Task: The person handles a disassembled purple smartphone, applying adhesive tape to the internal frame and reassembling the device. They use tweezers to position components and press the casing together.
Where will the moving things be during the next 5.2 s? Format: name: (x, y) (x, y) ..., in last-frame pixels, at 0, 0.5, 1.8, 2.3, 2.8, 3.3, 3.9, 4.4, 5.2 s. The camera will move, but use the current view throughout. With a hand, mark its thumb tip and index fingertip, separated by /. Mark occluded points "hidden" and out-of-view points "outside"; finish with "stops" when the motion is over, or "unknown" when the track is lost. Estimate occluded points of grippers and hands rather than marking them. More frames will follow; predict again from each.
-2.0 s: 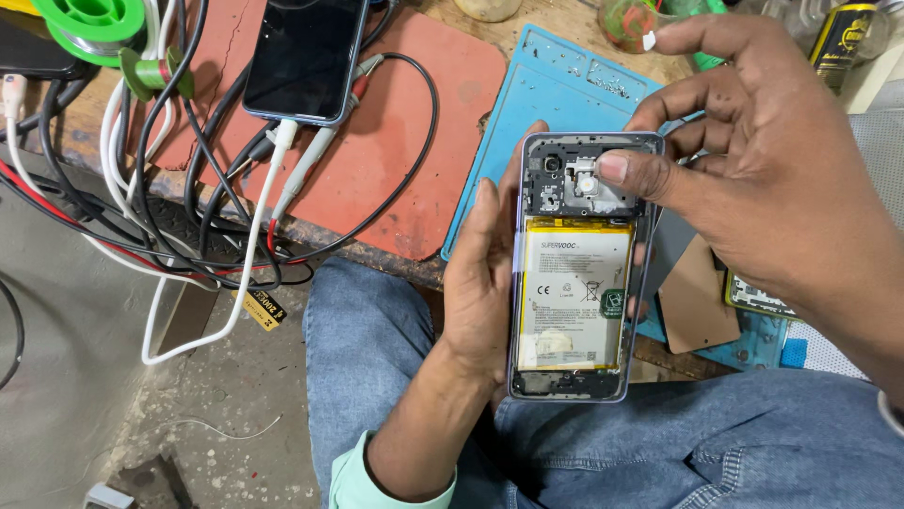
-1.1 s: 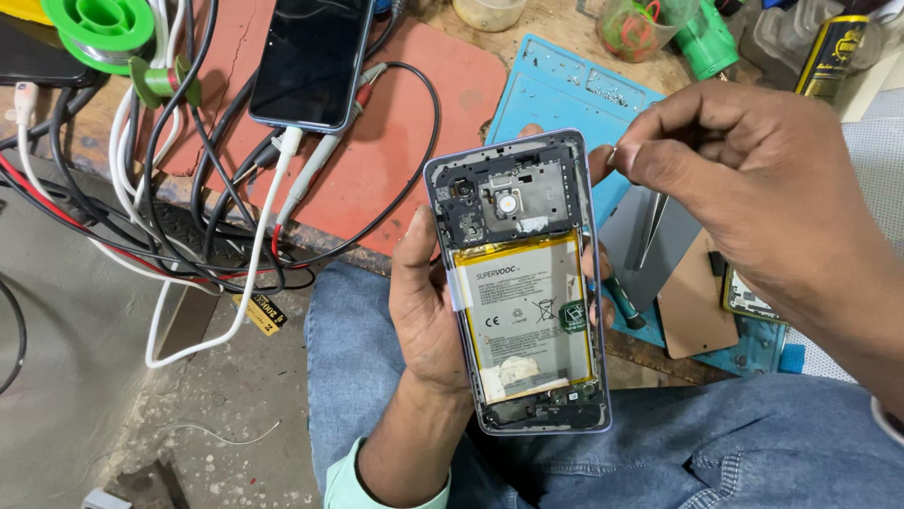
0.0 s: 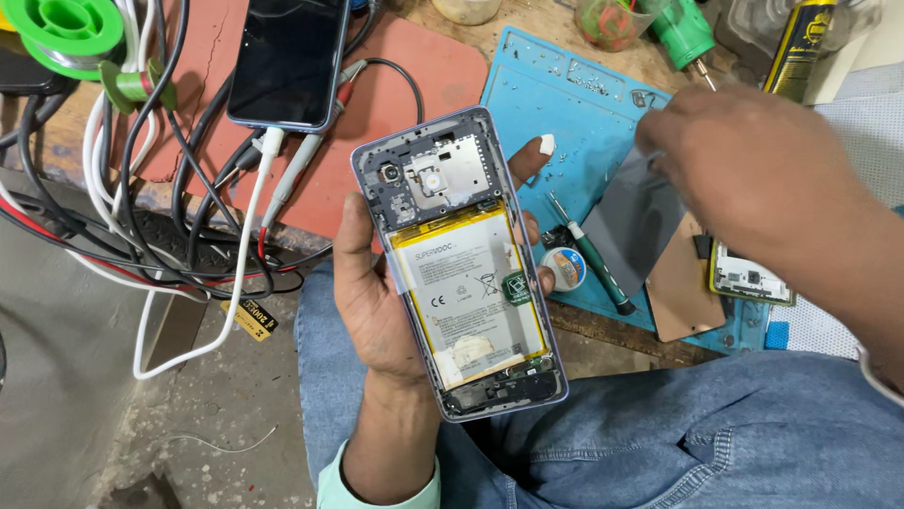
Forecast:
purple smartphone: (460, 266) (466, 266) (472, 256) (472, 261) (497, 244) (500, 248) (501, 250) (496, 252) (476, 263)
curved metal tweezers: (655, 138) (667, 77) (549, 163) (521, 178) (539, 166) (535, 167) (531, 167) (553, 161) (512, 183)
small white adhesive tape piece: (547, 144) (565, 158) (451, 222) (427, 220) (444, 206) (443, 208) (430, 209) (438, 209) (401, 225)
translucent tape strip: (397, 271) (403, 273) (412, 270) (408, 278) (442, 268) (447, 272) (438, 270) (430, 273) (414, 281)
left hand: (343, 197)/(466, 136) (357, 194)/(484, 156) (350, 218)/(386, 141) (346, 234)/(403, 161) (370, 219)/(390, 161) (378, 230)/(396, 170) (370, 225)/(395, 164) (360, 227)/(448, 176) (354, 225)/(386, 153)
right hand: (658, 160)/(651, 143) (699, 57)/(682, 56) (556, 165)/(586, 123) (531, 172)/(560, 134) (554, 154)/(588, 117) (549, 159)/(582, 122) (531, 170)/(574, 122) (560, 173)/(612, 102) (521, 184)/(558, 138)

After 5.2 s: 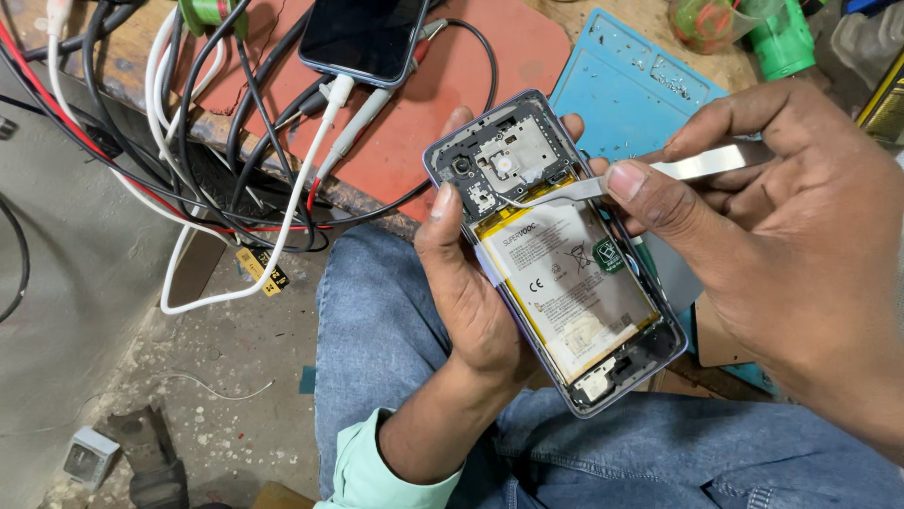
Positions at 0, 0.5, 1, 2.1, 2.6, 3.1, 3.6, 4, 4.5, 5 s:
purple smartphone: (555, 254) (551, 252) (555, 248) (582, 234) (503, 209) (550, 167) (536, 167) (521, 167) (520, 129) (546, 141)
curved metal tweezers: (643, 175) (636, 182) (748, 166) hidden (764, 149) stops
translucent tape strip: (486, 263) hidden hidden hidden hidden hidden hidden hidden hidden (561, 188)
left hand: (439, 195)/(477, 125) (493, 209)/(469, 113) (500, 203)/(471, 104) (537, 219)/(543, 201) (429, 200)/(456, 174) (476, 179)/(443, 129) (473, 191)/(452, 170) (415, 202)/(400, 175) (359, 143)/(400, 122) (328, 273)/(407, 98)
right hand: (634, 178)/(680, 136) (631, 183)/(663, 153) (763, 101)/(756, 96) (655, 153)/(611, 134) (605, 221)/(569, 212) (619, 178)/(608, 150) (629, 179)/(633, 110) (694, 151)/(671, 102) (674, 177)/(664, 136) (733, 98)/(681, 65)

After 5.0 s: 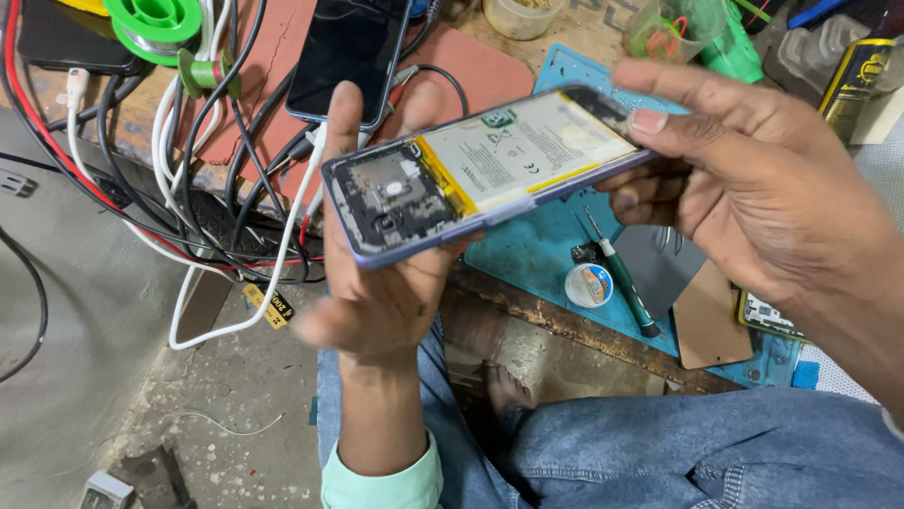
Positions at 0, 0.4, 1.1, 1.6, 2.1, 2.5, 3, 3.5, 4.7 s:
purple smartphone: (492, 170) (462, 241) (449, 270) (453, 271) (463, 264) stops
translucent tape strip: (508, 209) (494, 236) (484, 267) (487, 268) (493, 258) (500, 255) (497, 259) (498, 256) (501, 264)
left hand: (299, 294)/(365, 144) (417, 265)/(427, 226) (421, 291)/(417, 264) (427, 284)/(427, 261) (431, 274)/(441, 248) (437, 270)/(456, 239) stops
right hand: (656, 121)/(616, 94) (577, 258)/(569, 219) (528, 321)/(504, 259) (537, 326)/(501, 276) (536, 314)/(507, 257) (540, 316)/(510, 252) (539, 314)/(511, 258) (540, 316)/(511, 252) (537, 321)/(510, 260)

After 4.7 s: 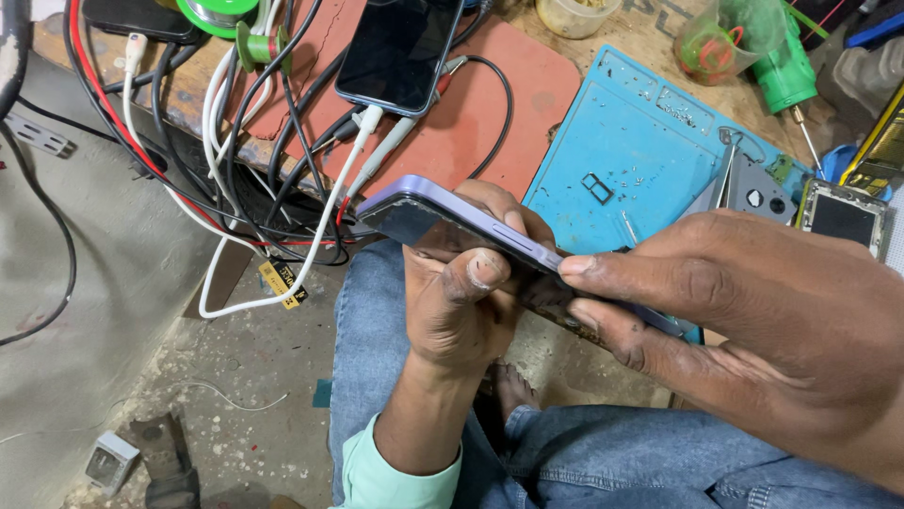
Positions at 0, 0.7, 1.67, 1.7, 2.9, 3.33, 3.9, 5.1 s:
purple smartphone: (520, 264) (517, 263) (516, 272) (516, 272) (538, 262) (518, 242) (530, 263) (517, 285)
translucent tape strip: (555, 263) (554, 262) (557, 282) (557, 282) (594, 264) (597, 253) (687, 271) hidden
left hand: (491, 263)/(507, 239) (495, 267)/(508, 244) (481, 282)/(488, 254) (480, 283)/(489, 254) (538, 241)/(536, 199) (532, 235)/(525, 209) (530, 250)/(530, 206) (523, 288)/(520, 256)
right hand: (586, 324)/(571, 259) (594, 329)/(581, 260) (584, 351)/(588, 274) (584, 349)/(587, 274) (647, 280)/(708, 147) (630, 282)/(745, 138) (667, 265)/(701, 158) (629, 308)/(659, 189)

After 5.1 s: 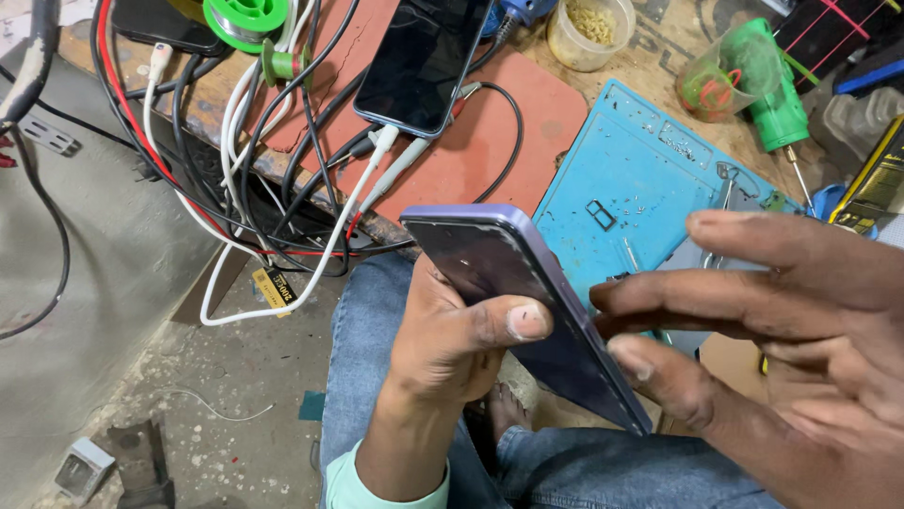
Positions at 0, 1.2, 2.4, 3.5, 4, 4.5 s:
purple smartphone: (530, 311) (532, 296) (509, 284) stops
left hand: (536, 315)/(533, 282) (577, 315)/(565, 274) (519, 285)/(516, 249) (524, 280)/(518, 246) (527, 285)/(522, 246) (528, 288)/(525, 250)
right hand: (639, 341)/(675, 230) (659, 323)/(735, 164) (642, 372)/(691, 265) (637, 354)/(678, 264) (646, 366)/(681, 272) (645, 365)/(685, 273)

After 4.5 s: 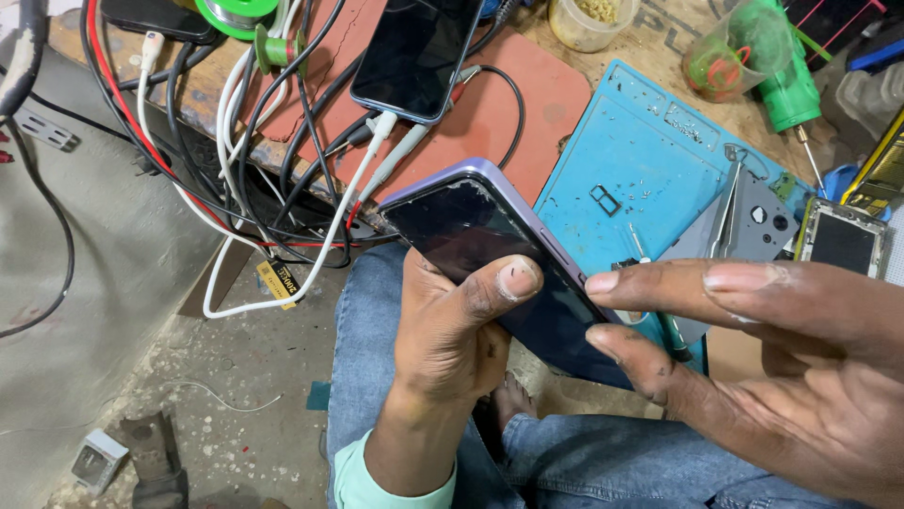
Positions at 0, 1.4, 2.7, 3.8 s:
purple smartphone: (511, 271) (511, 275) (489, 275) (527, 293)
left hand: (524, 275)/(521, 237) (521, 275)/(517, 240) (468, 272)/(475, 243) (539, 294)/(535, 257)
right hand: (645, 351)/(684, 255) (711, 304)/(636, 284) (645, 370)/(646, 314) (648, 366)/(618, 301)

